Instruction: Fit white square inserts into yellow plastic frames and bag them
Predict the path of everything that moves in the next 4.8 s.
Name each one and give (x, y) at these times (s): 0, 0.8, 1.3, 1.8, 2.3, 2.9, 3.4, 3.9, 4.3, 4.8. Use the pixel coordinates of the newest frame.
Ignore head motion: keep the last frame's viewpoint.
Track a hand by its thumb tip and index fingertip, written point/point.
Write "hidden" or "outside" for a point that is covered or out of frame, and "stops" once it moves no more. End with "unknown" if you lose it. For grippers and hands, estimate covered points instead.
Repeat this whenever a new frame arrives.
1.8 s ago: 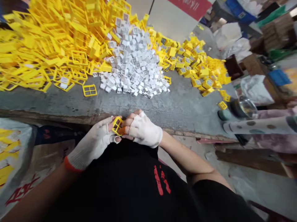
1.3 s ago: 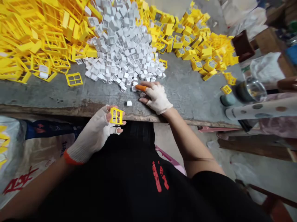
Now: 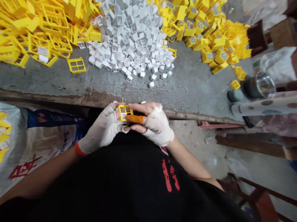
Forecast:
yellow four-slot frame: (125, 113) (125, 114) (127, 111) (130, 117) (126, 111) (128, 111) (116, 108) (104, 103) (119, 110) (122, 105)
white square insert: (123, 116) (123, 117) (124, 114) (128, 120) (123, 114) (127, 115) (115, 113) (105, 108) hidden hidden
white square insert: (143, 102) (143, 102) (142, 99) (131, 113) (127, 106) (126, 109) (104, 105) (89, 100) hidden hidden
white square insert: hidden hidden hidden hidden (149, 84) (131, 108) (118, 105) (105, 99) (119, 105) (123, 100)
white square insert: hidden hidden hidden hidden hidden hidden hidden (128, 91) (122, 114) (125, 108)
left hand: (126, 109)/(122, 105) (125, 109)/(122, 106) (127, 106)/(124, 107) (132, 113)/(131, 111) (125, 108)/(122, 105) (129, 108)/(125, 104) (113, 106)/(112, 104) (105, 101)/(101, 99) (125, 119)/(117, 106) unknown
right hand: (133, 121)/(129, 114) (144, 96)/(145, 89) (140, 102)/(139, 101) (127, 118)/(125, 115) (150, 85)/(151, 84) (126, 113)/(133, 109) (129, 97)/(125, 94) (126, 95)/(128, 92) (117, 109)/(126, 108) (194, 72)/(198, 67)

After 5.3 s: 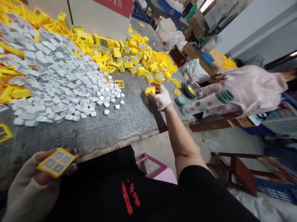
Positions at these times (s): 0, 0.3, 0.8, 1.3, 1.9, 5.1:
yellow four-slot frame: (67, 170) (68, 165) (85, 174) (79, 181) (80, 193) hidden
yellow plastic housing: (150, 91) (138, 111) (111, 144) (91, 175) (92, 187) outside
white square insert: hidden (67, 171) (84, 180) hidden hidden hidden
white square insert: hidden (61, 165) (79, 172) hidden hidden hidden
white square insert: (67, 165) (69, 160) (86, 170) hidden hidden hidden
white square insert: (73, 170) (75, 165) (90, 177) hidden hidden hidden
right hand: (144, 92)/(148, 85) (137, 121)/(139, 107) (109, 153)/(101, 130) (90, 198)/(78, 164) (89, 217)/(79, 181) unknown

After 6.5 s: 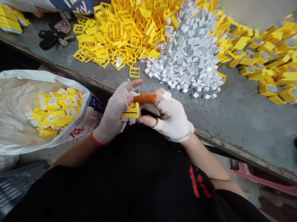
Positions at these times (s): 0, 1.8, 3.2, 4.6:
yellow four-slot frame: (135, 72) (133, 77) (189, 112) (180, 109)
white square insert: hidden hidden (188, 110) (177, 107)
left hand: (136, 94)/(142, 84) (104, 92)/(106, 93) (189, 109)/(183, 106) (183, 107)/(175, 104)
right hand: (133, 122)/(130, 103) (136, 82)/(134, 83) (187, 113)/(187, 113) (179, 113)/(176, 115)

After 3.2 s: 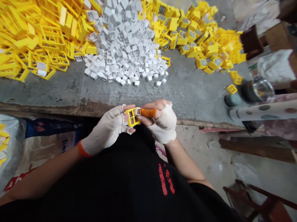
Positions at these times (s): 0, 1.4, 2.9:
yellow four-slot frame: (133, 117) (128, 113) (120, 115)
white square insert: (137, 111) (127, 110) hidden
white square insert: hidden (131, 110) (123, 110)
left hand: (133, 112)/(132, 108) (131, 110)/(127, 107) (128, 121)/(122, 104)
right hand: (137, 114)/(137, 114) (131, 116)/(132, 116) (129, 123)/(126, 118)

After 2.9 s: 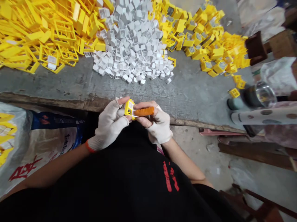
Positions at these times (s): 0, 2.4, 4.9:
yellow four-slot frame: (129, 109) (128, 99) hidden
white square insert: (131, 105) (131, 96) hidden
left hand: (135, 117)/(129, 100) (125, 94)/(127, 94) unknown
right hand: (137, 118)/(133, 114) (181, 65)/(184, 58) unknown

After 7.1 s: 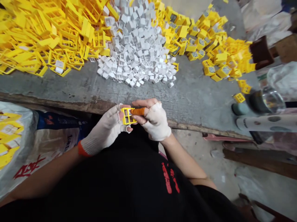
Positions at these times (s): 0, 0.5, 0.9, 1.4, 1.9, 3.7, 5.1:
yellow four-slot frame: (129, 116) (114, 109) (118, 110) (124, 114) (125, 113) (126, 119) (128, 99)
white square insert: (130, 113) (117, 107) (120, 108) (128, 113) (128, 112) (129, 115) (129, 95)
left hand: (126, 110)/(128, 108) (111, 99)/(115, 106) (113, 101)/(119, 108) (122, 106)/(125, 112) (120, 105)/(126, 111) (126, 121)/(122, 112) (131, 95)/(124, 94)
right hand: (130, 117)/(129, 115) (138, 87)/(136, 88) (140, 91)/(136, 89) (149, 94)/(146, 89) (140, 99)/(142, 99) (126, 118)/(136, 114) (151, 95)/(148, 87)

